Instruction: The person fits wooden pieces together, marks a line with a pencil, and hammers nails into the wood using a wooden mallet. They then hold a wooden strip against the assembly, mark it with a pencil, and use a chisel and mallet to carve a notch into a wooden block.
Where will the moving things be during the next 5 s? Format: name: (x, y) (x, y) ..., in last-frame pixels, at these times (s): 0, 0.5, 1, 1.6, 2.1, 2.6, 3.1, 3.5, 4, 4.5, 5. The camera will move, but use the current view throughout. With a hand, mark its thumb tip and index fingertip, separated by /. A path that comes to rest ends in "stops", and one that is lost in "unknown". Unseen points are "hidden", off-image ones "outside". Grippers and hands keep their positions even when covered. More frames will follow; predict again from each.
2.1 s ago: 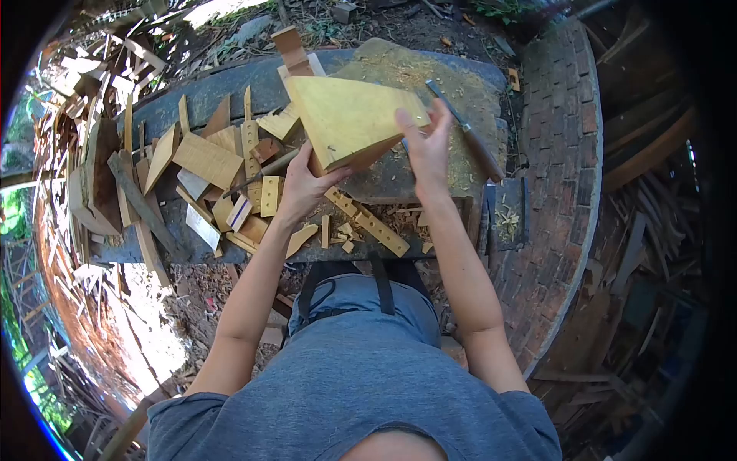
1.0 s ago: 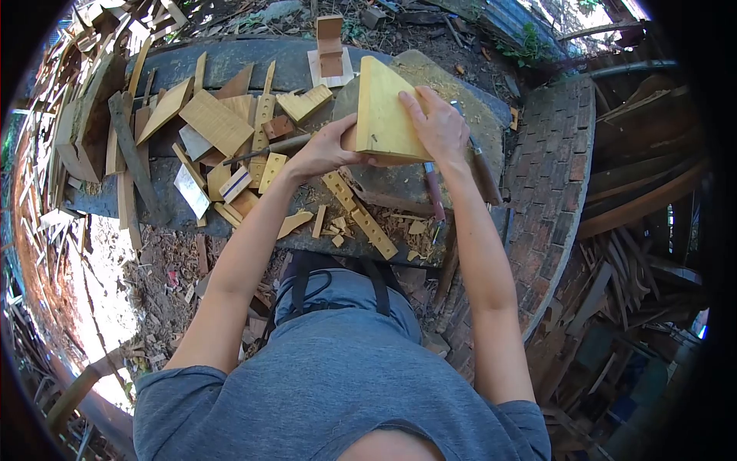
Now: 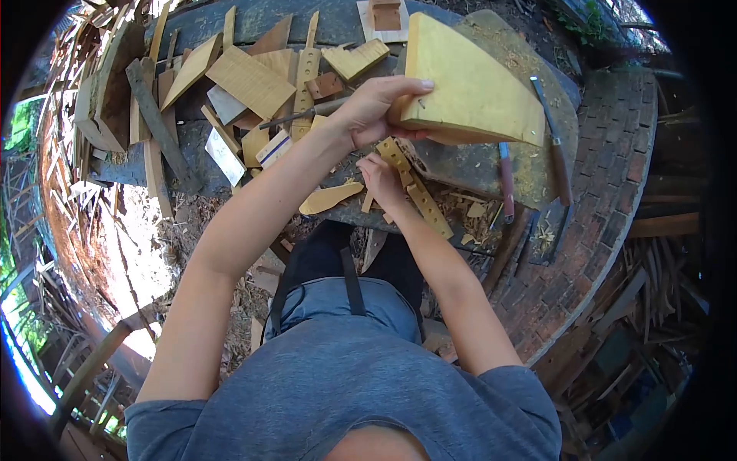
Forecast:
yellow angled wooden assembly: (466, 86) (472, 86) (469, 84) (476, 86) (484, 94) (465, 75) (468, 71) (467, 74) (458, 71) (483, 83) (484, 84)
small nail: hidden hidden hidden hidden hidden (468, 91) (487, 74) (490, 108) hidden hidden hidden
left hand: (429, 85)/(433, 91) (442, 82)/(442, 86) (443, 80)/(442, 84) (446, 83)/(446, 91) (460, 82)/(447, 83) (442, 67)/(442, 80) (459, 87)/(455, 79) (463, 116)/(457, 95) (460, 103)/(416, 50) (470, 124)/(472, 105) (470, 129)/(467, 118)
right hand: (364, 166)/(361, 162) (357, 165)/(357, 163) (342, 138)/(348, 117) (344, 161)/(346, 162) (539, 167)/(538, 159) (480, 102)/(480, 94) (505, 78)/(503, 75) (501, 106)/(500, 103) (479, 115)/(484, 106) (487, 136)/(495, 130) (473, 140)/(482, 130)

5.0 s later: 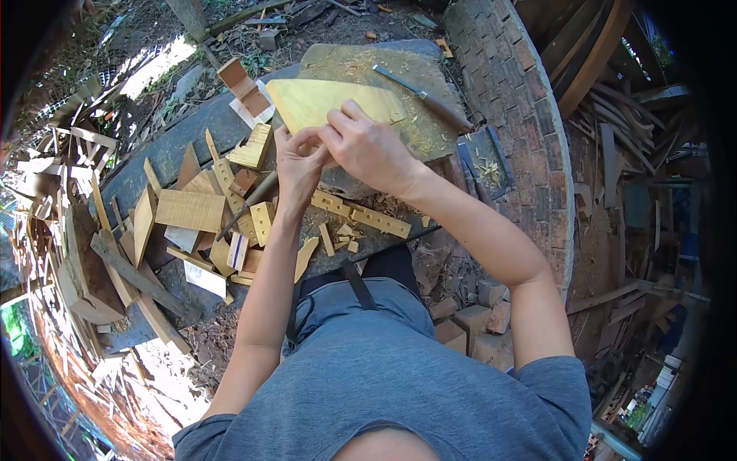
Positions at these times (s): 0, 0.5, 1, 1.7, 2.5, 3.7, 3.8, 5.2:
yellow angled wooden assembly: (319, 106) (326, 108) (329, 105) (338, 111) (303, 110) (333, 113) (333, 113) (307, 114)
club-shaped wooden mallet: (456, 175) (456, 175) (456, 175) (443, 196) (396, 154) (421, 134) (419, 133) (397, 149)
left hand: (335, 141)/(330, 135) (340, 144)/(334, 142) (339, 145)/(333, 140) (347, 144)/(339, 145) (348, 147)/(339, 143) (332, 142)/(338, 131) (335, 142)/(339, 132) (334, 157)/(330, 135)
right hand: (337, 146)/(336, 135) (347, 137)/(346, 131) (338, 137)/(345, 135) (437, 201)/(453, 192) (440, 235)/(463, 172) (408, 153)/(416, 139) (407, 152)/(416, 139) (416, 229)/(434, 169)

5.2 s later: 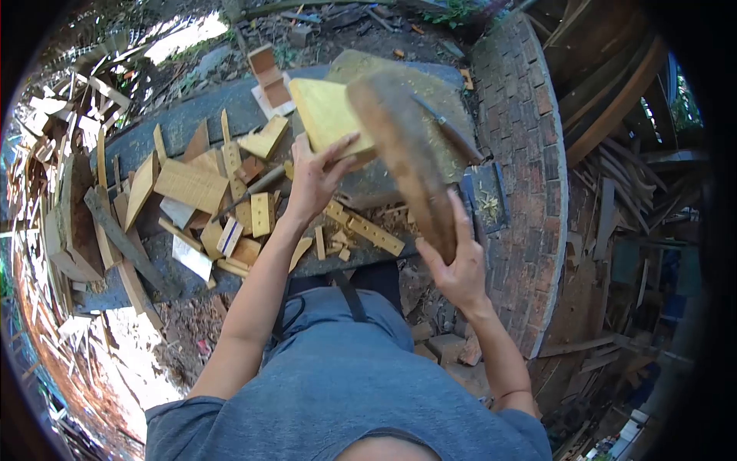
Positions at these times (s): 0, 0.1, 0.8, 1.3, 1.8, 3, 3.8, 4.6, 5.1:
yellow angled wooden assembly: (332, 115) (339, 118) (340, 116) (343, 108) (357, 121) (358, 124) (361, 125) (360, 127) (353, 126)
club-shaped wooden mallet: (411, 167) (430, 153) (419, 176) (401, 182) (448, 166) (547, 162) (585, 200) (547, 178) (406, 200)
left hand: (349, 163)/(349, 140) (353, 162)/(354, 138) (358, 166)/(356, 128) (354, 167)/(342, 115) (354, 172)/(340, 121) (357, 174)/(351, 130) (362, 173)/(358, 132) (362, 179)/(353, 130) (359, 181)/(338, 123)
right hand: (417, 246)/(445, 192) (426, 244)/(469, 191) (425, 251)/(457, 199) (424, 256)/(449, 201) (433, 257)/(479, 206) (458, 257)/(508, 217) (462, 281)/(521, 238) (495, 272)/(542, 225) (439, 271)/(478, 224)

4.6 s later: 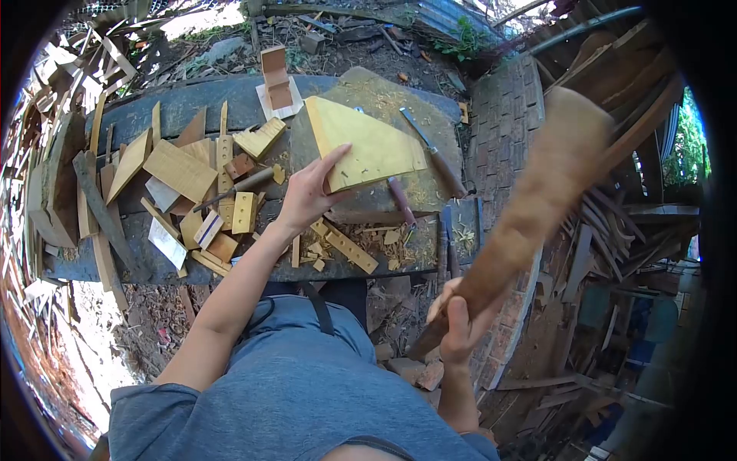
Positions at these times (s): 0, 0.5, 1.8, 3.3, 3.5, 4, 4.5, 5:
yellow angled wooden assembly: (357, 145) (350, 142) (341, 145) (356, 152) (369, 151) (371, 161) (367, 160) (374, 167)
club-shaped wooden mallet: (527, 219) (390, 222) (405, 225) (419, 225) (397, 237) (446, 252) (434, 233) (475, 244)
small nail: (364, 171) (364, 171) (364, 171) (364, 171) (367, 174) (373, 184) (378, 191) (373, 193)
left hand: (349, 195)/(350, 146) (346, 197)/(338, 137) (347, 198)/(328, 139) (361, 210)/(349, 148) (359, 210)/(345, 146) (359, 204)/(341, 138) (366, 212)/(348, 146) (359, 212)/(340, 145)
right hand: (466, 301)/(517, 262) (412, 294)/(455, 254) (397, 314)/(434, 263) (402, 314)/(448, 274) (403, 306)/(440, 270) (423, 310)/(466, 284) (416, 315)/(462, 276) (417, 320)/(484, 298)

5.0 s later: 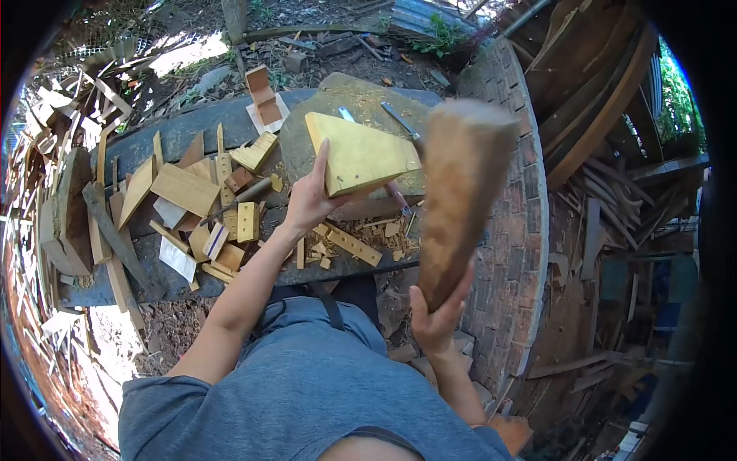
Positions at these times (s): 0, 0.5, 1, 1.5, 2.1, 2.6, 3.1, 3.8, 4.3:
yellow angled wooden assembly: (357, 156) (355, 154) (346, 130) (346, 139) (322, 132) (328, 129) (323, 126) stops
club-shaped wooden mallet: (457, 202) (473, 234) (431, 221) (422, 237) stops
left hand: (350, 199)/(322, 139) (340, 176)/(324, 139) (312, 156)/(343, 160) (346, 181)/(376, 182) (283, 136)/(264, 114) (296, 117)/(292, 104) (235, 244)/(221, 228) (228, 244)/(218, 243) (182, 258)/(177, 263)
right hand: (412, 285)/(473, 249) (451, 274)/(483, 259) (422, 246)/(440, 234) (372, 132)/(371, 131) (358, 150)/(363, 135) (378, 163)/(379, 144) (330, 262)/(322, 256) (297, 248)/(291, 245) (323, 265)/(318, 263)

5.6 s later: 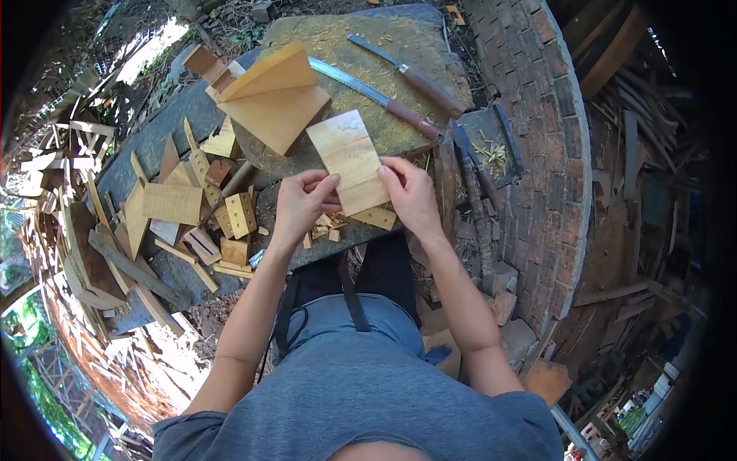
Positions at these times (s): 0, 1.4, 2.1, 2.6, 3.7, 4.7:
thin pale rectangular board: (349, 161) (369, 137) stops
long flat wooden strip: (138, 168) (138, 168) (138, 168) (181, 247) (335, 118) (329, 140)
short narrow wooden stick: (174, 251) (174, 251) (174, 251) (168, 260) (181, 267) (181, 267)
left hand: (337, 175)/(339, 179) (262, 219)/(263, 211) (194, 259)/(188, 257) (185, 265)/(183, 265) (326, 226)/(331, 219) (355, 165)/(353, 176)
right hand: (381, 168)/(377, 163) (370, 223)/(369, 199) (351, 231)/(345, 210) (325, 234)/(316, 217) (421, 188)/(418, 188) (392, 186)/(396, 194)

